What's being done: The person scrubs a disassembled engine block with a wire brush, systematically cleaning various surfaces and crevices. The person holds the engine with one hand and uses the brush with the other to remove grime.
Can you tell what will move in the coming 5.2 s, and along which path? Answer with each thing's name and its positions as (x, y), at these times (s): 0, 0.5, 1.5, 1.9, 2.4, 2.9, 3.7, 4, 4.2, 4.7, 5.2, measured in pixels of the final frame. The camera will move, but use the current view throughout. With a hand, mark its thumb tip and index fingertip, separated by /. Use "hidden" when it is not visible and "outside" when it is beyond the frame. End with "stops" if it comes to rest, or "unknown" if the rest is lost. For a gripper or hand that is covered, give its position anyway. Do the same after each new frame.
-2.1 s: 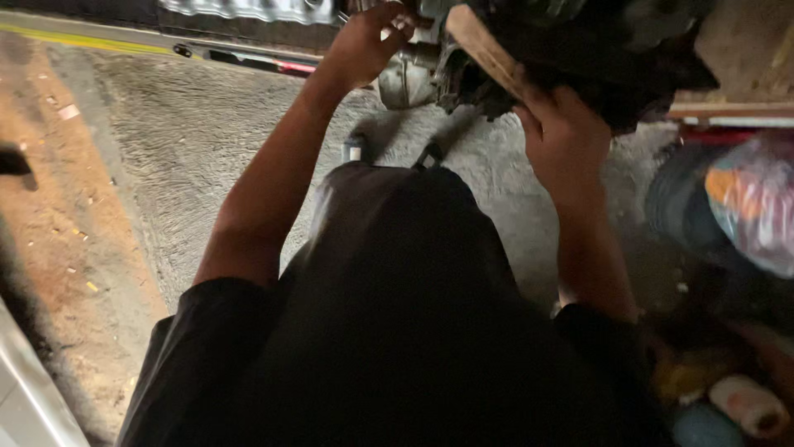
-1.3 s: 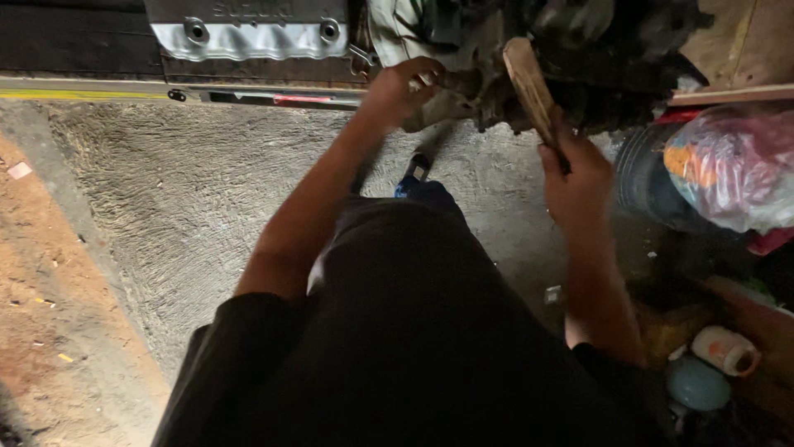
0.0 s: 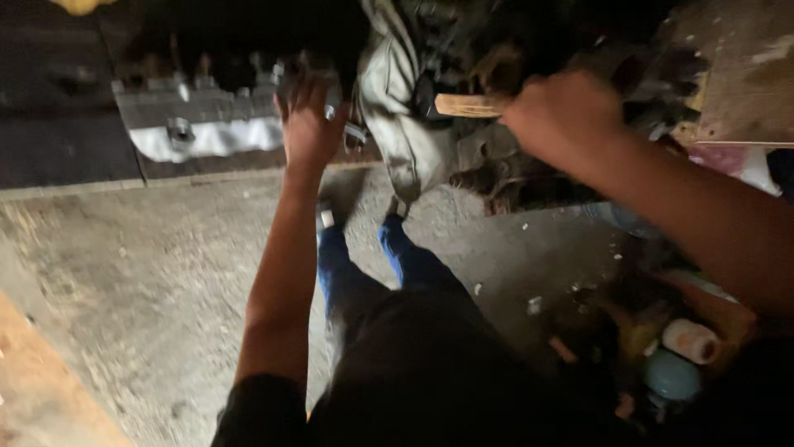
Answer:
wooden-handled wire brush: (490, 107) (463, 112) (440, 77) (457, 86) (460, 128) (448, 109) (467, 109) (425, 61) (442, 74) (516, 95) (727, 125)
left hand: (345, 108)/(329, 81) (347, 117)/(330, 92) (404, 159)/(400, 140) (352, 110)/(340, 87) (351, 117)/(333, 83) (347, 112)/(326, 72) (341, 114)/(322, 80) (340, 114)/(322, 80) (331, 116)/(315, 81) (319, 119)/(307, 95) (470, 76)/(468, 41)
right hand: (525, 128)/(535, 114) (509, 127)/(506, 113) (468, 84)/(453, 69) (497, 103)/(499, 92) (521, 136)/(524, 121) (503, 116)/(513, 108) (502, 120)/(507, 116) (448, 75)/(445, 55) (482, 84)/(487, 84) (541, 114)/(530, 86) (708, 155)/(717, 131)

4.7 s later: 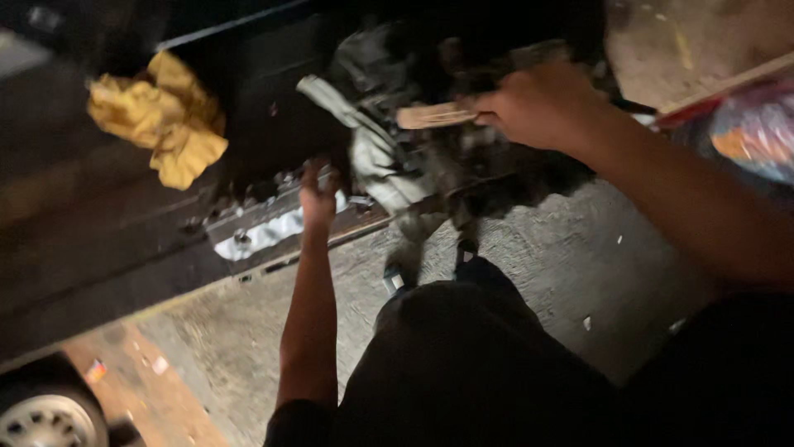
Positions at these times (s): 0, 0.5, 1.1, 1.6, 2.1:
wooden-handled wire brush: (459, 114) (734, 75) (579, 100) (544, 97) (545, 105)
left hand: (335, 174)/(323, 158) (401, 112)/(392, 87) (519, 132)/(520, 109) (554, 136)/(549, 106) (551, 131)/(524, 102)
right hand: (485, 124)/(471, 103) (721, 113)/(729, 84) (592, 122)/(587, 119) (562, 119)/(556, 110) (557, 120)/(545, 110)

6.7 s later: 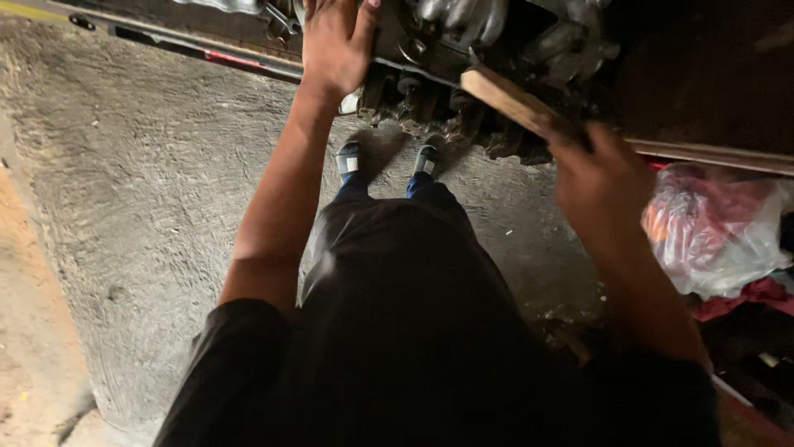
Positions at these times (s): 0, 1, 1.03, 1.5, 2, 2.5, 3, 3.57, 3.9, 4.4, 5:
wooden-handled wire brush: (533, 114) (518, 119) (519, 107) (521, 88) (523, 117) (525, 115) (515, 115) (511, 114) (604, 99) (527, 127) (557, 97)
right hand: (560, 143)/(548, 119) (534, 146)/(551, 113) (529, 143)/(544, 109) (539, 123)/(540, 89) (549, 136)/(554, 118) (550, 136)/(543, 120) (539, 136)/(534, 125) (531, 142)/(536, 127) (608, 149)/(610, 134) (548, 162)/(544, 138) (559, 150)/(555, 138)

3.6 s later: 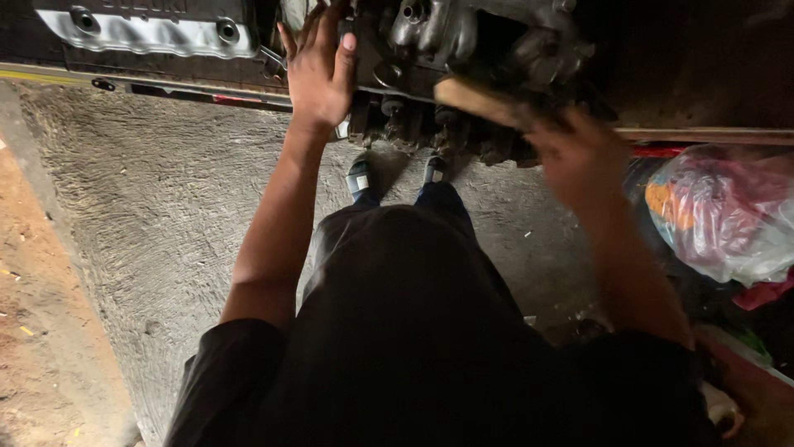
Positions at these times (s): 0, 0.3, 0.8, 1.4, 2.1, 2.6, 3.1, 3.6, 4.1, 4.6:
wooden-handled wire brush: (502, 109) (595, 78) (516, 120) (542, 84) (526, 116) (544, 100) (538, 88) (542, 103) (567, 109) (564, 106)
left hand: (347, 36)/outside (343, 35)/outside (345, 33)/outside (346, 32)/outside (345, 24)/outside (350, 19)/outside (437, 22)/outside (467, 36)/outside (459, 24)/outside (453, 2)/outside
right hand: (528, 135)/(530, 119) (608, 128)/(610, 112) (544, 152)/(537, 129) (554, 138)/(548, 126) (547, 158)/(543, 141) (549, 148)/(550, 137) (547, 143)/(543, 129) (559, 140)/(552, 133) (587, 144)/(578, 131) (580, 148)/(577, 136)

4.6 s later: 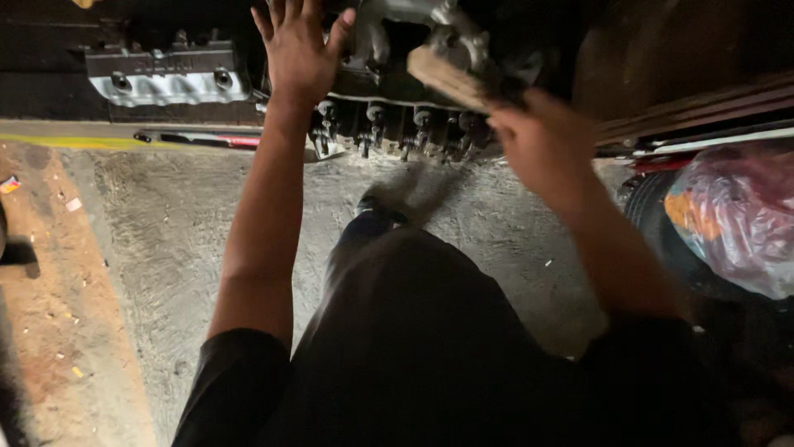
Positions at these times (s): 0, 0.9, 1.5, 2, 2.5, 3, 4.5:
wooden-handled wire brush: (469, 92) (409, 86) (395, 85) (407, 83) (421, 82) (459, 78) (418, 116)
left hand: (350, 20)/outside (344, 27)/outside (326, 27)/outside (327, 24)/outside (320, 14)/outside (312, 8)/outside (285, 2)/outside
right hand: (496, 130)/(492, 119) (428, 135)/(425, 119) (394, 136)/(403, 115) (411, 132)/(417, 122) (443, 124)/(440, 108) (477, 126)/(476, 115) (434, 144)/(436, 124)

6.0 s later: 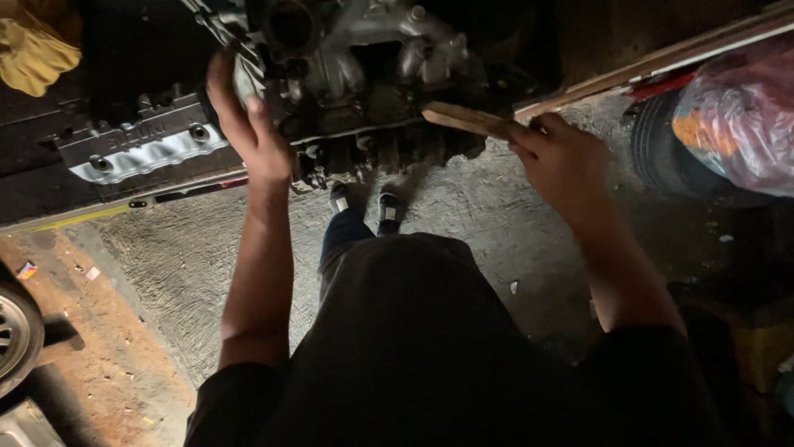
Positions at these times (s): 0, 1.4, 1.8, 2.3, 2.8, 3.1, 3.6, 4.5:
wooden-handled wire brush: (488, 125) (473, 115) (515, 87) (495, 107) (517, 84) (507, 107) (508, 110) (502, 86)
left hand: (254, 98)/(225, 49) (304, 55)/outside (301, 52)/outside (298, 53)/outside (296, 52)/outside stops
right hand: (508, 143)/(506, 126) (495, 128)/(500, 114) (537, 108)/(547, 95) (521, 120)/(532, 106) (540, 111)/(544, 102) (532, 132)/(526, 116) (541, 139)/(531, 121) (520, 124)/(522, 107)

